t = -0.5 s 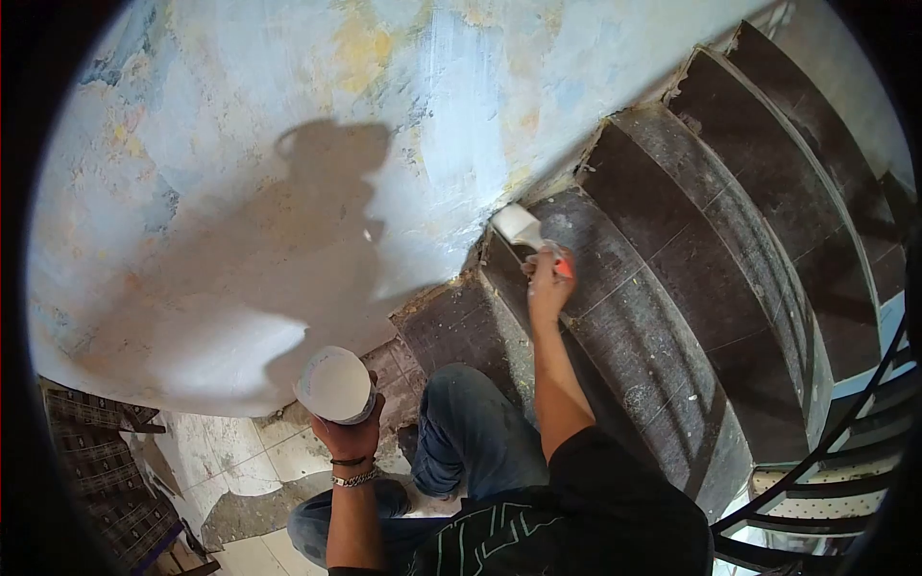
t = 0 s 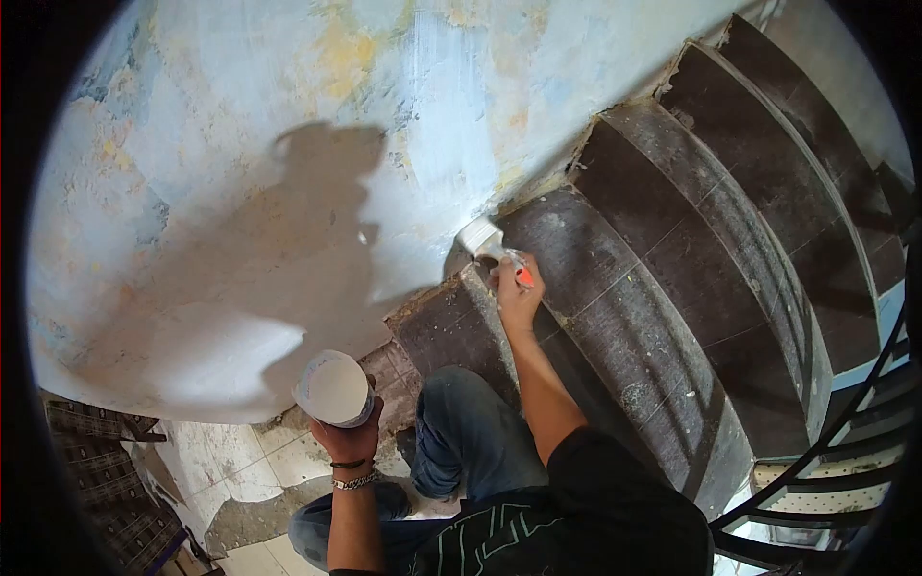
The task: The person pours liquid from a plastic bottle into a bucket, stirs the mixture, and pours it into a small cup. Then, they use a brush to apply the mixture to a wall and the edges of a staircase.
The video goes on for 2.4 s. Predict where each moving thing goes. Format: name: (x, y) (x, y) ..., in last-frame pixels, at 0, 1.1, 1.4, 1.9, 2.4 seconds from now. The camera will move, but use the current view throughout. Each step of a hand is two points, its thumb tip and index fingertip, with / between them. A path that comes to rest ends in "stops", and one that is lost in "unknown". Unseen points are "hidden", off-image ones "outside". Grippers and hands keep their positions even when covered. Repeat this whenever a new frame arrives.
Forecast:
paintbrush with orange-tipped handle: (494, 251) (534, 219) (551, 206) (570, 191) (565, 195)
right hand: (506, 260)/(505, 255) (549, 219)/(545, 222) (571, 204)/(568, 209) (575, 192)/(576, 192) (579, 194)/(577, 194)

